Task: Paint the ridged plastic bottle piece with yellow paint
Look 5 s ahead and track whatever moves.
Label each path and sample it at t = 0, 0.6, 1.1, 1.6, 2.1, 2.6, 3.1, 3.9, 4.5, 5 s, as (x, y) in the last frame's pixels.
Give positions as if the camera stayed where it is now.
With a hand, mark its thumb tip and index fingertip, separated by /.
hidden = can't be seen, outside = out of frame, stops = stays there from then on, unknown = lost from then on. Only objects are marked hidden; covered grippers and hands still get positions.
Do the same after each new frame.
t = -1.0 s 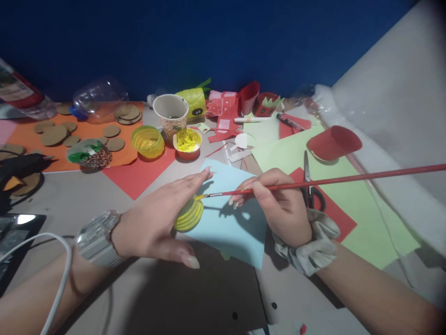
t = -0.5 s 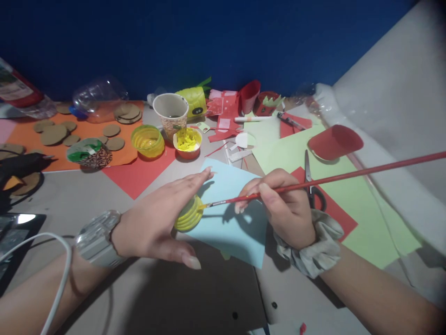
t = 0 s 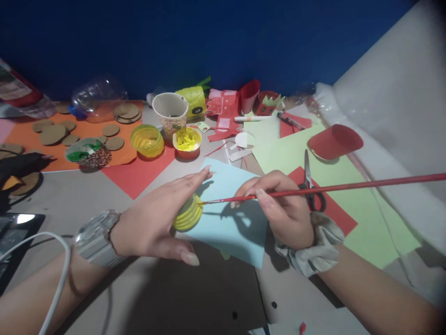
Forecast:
long red paintbrush: (323, 189) (325, 186) (318, 215) (318, 203) (319, 204) (319, 199) (318, 213) (313, 260) (315, 253) (323, 238)
left hand: (196, 268)/(213, 171) (197, 268)/(212, 169) (196, 266)/(212, 170) (195, 267)/(211, 170) (193, 265)/(212, 171) (192, 268)/(212, 172) (170, 295)/(212, 176) (169, 277)/(210, 173) (173, 277)/(209, 171) (170, 270)/(208, 173)
right hand: (255, 191)/(250, 199) (258, 188)/(253, 201) (248, 217)/(236, 226) (257, 201)/(249, 212) (248, 203)/(241, 205) (251, 202)/(244, 209) (253, 215)/(244, 224) (238, 241)/(235, 252) (245, 239)/(241, 254) (250, 217)/(245, 233)

